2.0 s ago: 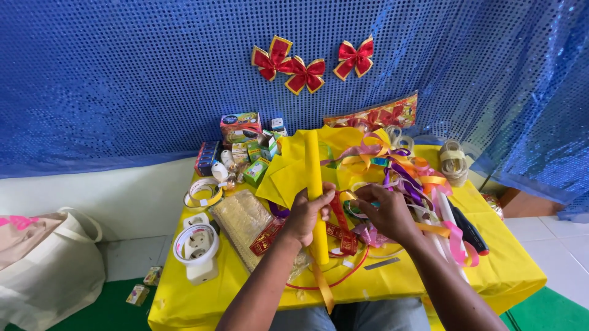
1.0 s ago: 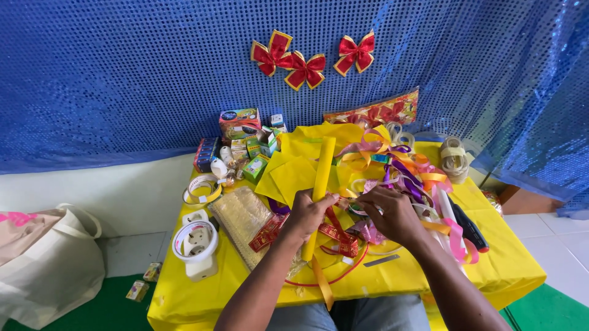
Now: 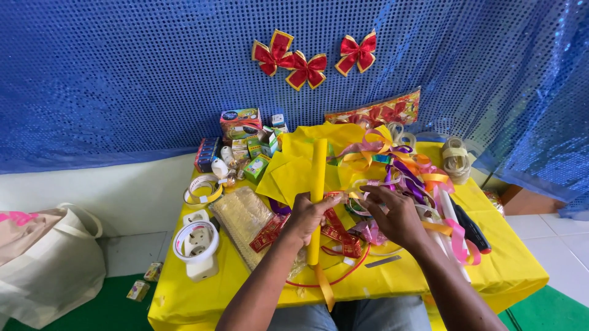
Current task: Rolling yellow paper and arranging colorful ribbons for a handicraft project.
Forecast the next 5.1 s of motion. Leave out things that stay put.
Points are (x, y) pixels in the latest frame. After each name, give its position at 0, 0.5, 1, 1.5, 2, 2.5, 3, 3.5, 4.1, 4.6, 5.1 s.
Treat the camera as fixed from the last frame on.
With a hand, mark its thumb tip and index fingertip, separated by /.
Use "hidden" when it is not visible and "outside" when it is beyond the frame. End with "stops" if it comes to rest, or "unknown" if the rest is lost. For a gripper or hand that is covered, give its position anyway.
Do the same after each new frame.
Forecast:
rolled yellow paper tube: (317, 200) (321, 200) (324, 205) (298, 187) (289, 173) (280, 168) (285, 175) (289, 176) (298, 179) (326, 189) (304, 182)
left hand: (339, 199)/(332, 202) (342, 206)/(337, 206) (346, 207)/(342, 209) (321, 177)/(313, 183) (304, 160)/(302, 163) (297, 158)/(295, 152) (302, 166)/(301, 156) (308, 170)/(306, 161) (317, 174)/(316, 167) (344, 191)/(343, 183) (303, 173)/(301, 170)
right hand: (365, 202)/(360, 188) (362, 200)/(358, 193) (368, 205)/(365, 209) (388, 201)/(386, 201) (385, 259)/(381, 259) (383, 273)/(386, 267) (389, 269)/(390, 273) (386, 271)/(388, 262) (389, 251)/(390, 243) (344, 206)/(343, 198) (362, 188)/(367, 164)

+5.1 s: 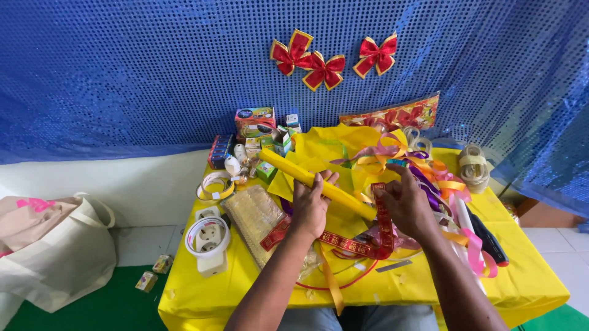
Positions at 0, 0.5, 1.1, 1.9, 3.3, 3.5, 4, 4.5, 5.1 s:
rolled yellow paper tube: (318, 185) (314, 184) (325, 183) (328, 194) (327, 195) (328, 193) (334, 201) (339, 225) (324, 204)
red ribbon with gold print: (364, 249) (362, 249) (359, 250) (360, 247) (354, 248) (352, 249) (351, 247) (372, 245) (369, 235)
left hand: (318, 175)/(316, 172) (311, 172)/(312, 174) (301, 183)/(303, 185) (290, 199)/(294, 188) (286, 200)/(287, 189) (285, 199)/(287, 187) (285, 205)/(291, 204) (357, 210)/(363, 215) (346, 197)/(345, 189)
right hand: (378, 193)/(384, 169) (367, 203)/(362, 190) (380, 190)/(376, 187) (379, 197)/(378, 182) (379, 201)/(379, 186) (379, 198)/(379, 182) (387, 196)/(390, 176) (385, 202)/(381, 183) (386, 177)/(386, 163)

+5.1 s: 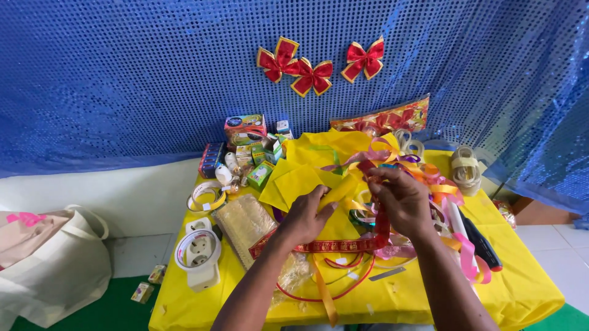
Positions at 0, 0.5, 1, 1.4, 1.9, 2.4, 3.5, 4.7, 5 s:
rolled yellow paper tube: (313, 213) (310, 221) (302, 211) (271, 204) (248, 240) (255, 227) (309, 227) (294, 220) (299, 223)
red ribbon with gold print: (359, 245) (357, 246) (357, 245) (323, 248) (314, 239) (334, 224) (365, 250) (360, 225) (361, 227)
left hand: (335, 206)/(334, 198) (333, 210)/(335, 200) (319, 204)/(318, 199) (291, 191)/(286, 198) (278, 231)/(270, 223) (281, 221)/(271, 221) (332, 232)/(334, 222) (312, 227)/(307, 225) (317, 229)/(314, 226)
right hand: (374, 185)/(374, 171) (358, 209)/(352, 203) (368, 208)/(365, 197) (330, 251)/(335, 251) (341, 246)/(340, 245) (360, 234)/(360, 229) (344, 212)/(341, 209) (405, 181)/(403, 186) (385, 198)/(385, 191)

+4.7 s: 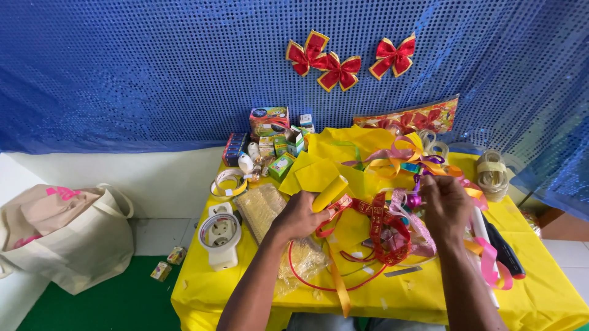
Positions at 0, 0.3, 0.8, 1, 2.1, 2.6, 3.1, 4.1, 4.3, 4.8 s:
rolled yellow paper tube: (313, 209) (319, 212) (325, 214) (322, 211) (322, 215) (321, 217) (316, 209) (301, 201) stops
red ribbon with gold print: (379, 219) (380, 220) (378, 240) (377, 239) (379, 240) (379, 237) (379, 227) (378, 217) (378, 216) (377, 223)
left hand: (330, 217)/(326, 215) (336, 219)/(332, 217) (347, 218)/(340, 216) (339, 215)/(334, 213) (344, 218)/(342, 216) (342, 221)/(340, 216) (332, 216)/(328, 219) (325, 203)/(319, 206) (325, 203)/(318, 203) (324, 191)/(315, 188)
right hand: (428, 178)/(426, 183) (406, 194)/(407, 187) (362, 208)/(359, 214) (365, 215)/(362, 220) (370, 220)/(365, 216) (378, 219)/(373, 221) (384, 215)/(383, 219) (419, 202)/(414, 216) (423, 203)/(422, 207) (387, 220)/(387, 212)

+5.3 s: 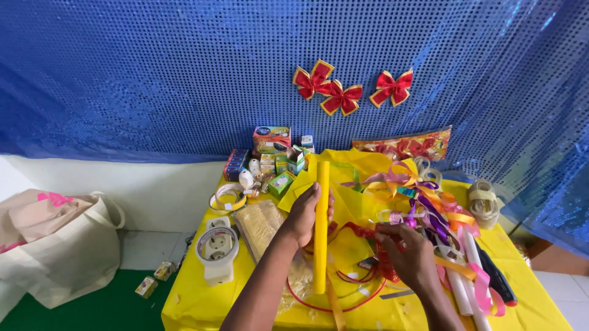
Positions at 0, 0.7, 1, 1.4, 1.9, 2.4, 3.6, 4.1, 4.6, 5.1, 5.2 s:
rolled yellow paper tube: (321, 227) (351, 217) (345, 215) (346, 219) (349, 218) (344, 235) (328, 216) (335, 254) (325, 258) (329, 262) (329, 261)
red ribbon with gold print: (382, 253) (373, 240) (368, 232) (365, 238) (368, 275) (393, 249) (381, 247) (382, 244) (388, 257) (383, 261) (383, 262)
left hand: (317, 183)/(330, 194) (353, 191)/(344, 186) (330, 182)/(341, 180) (349, 199)/(358, 188) (352, 198)/(359, 198) (352, 207)/(357, 211) (312, 185)/(321, 172) (346, 204)/(354, 223) (346, 216)/(349, 232) (354, 226)/(353, 244) (354, 227)/(353, 245)
right hand: (380, 236)/(378, 228) (356, 240)/(363, 233) (347, 246)/(354, 243) (343, 252)/(351, 251) (347, 250)/(347, 249) (388, 215)/(390, 211) (349, 264)/(352, 259) (384, 245)/(384, 225) (389, 245)/(385, 245) (378, 243)/(374, 240) (378, 243)/(374, 241)

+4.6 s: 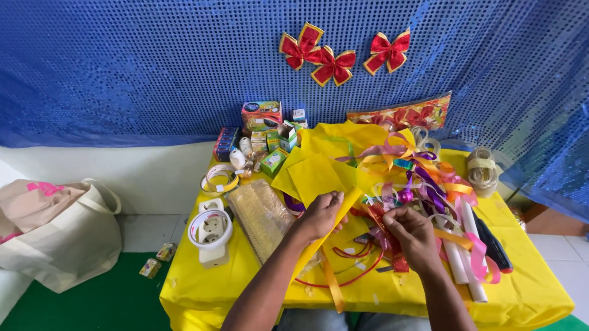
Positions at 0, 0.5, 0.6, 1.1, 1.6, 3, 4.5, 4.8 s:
red ribbon with gold print: (387, 232) (381, 236) (381, 237) (388, 229) (386, 226) (379, 229) (372, 226) (371, 226)
left hand: (343, 193)/(346, 209) (351, 203)/(351, 220) (351, 204)/(350, 221) (352, 204)/(345, 221) (347, 199)/(344, 214) (350, 207)/(346, 210) (364, 220)/(356, 216) (363, 222)/(357, 216)
right hand: (387, 220)/(383, 220) (376, 219)/(372, 216) (376, 219)/(372, 217) (376, 221)/(379, 218) (380, 219)/(382, 218) (378, 217)/(379, 217) (370, 221)/(370, 223) (370, 220)/(369, 224)

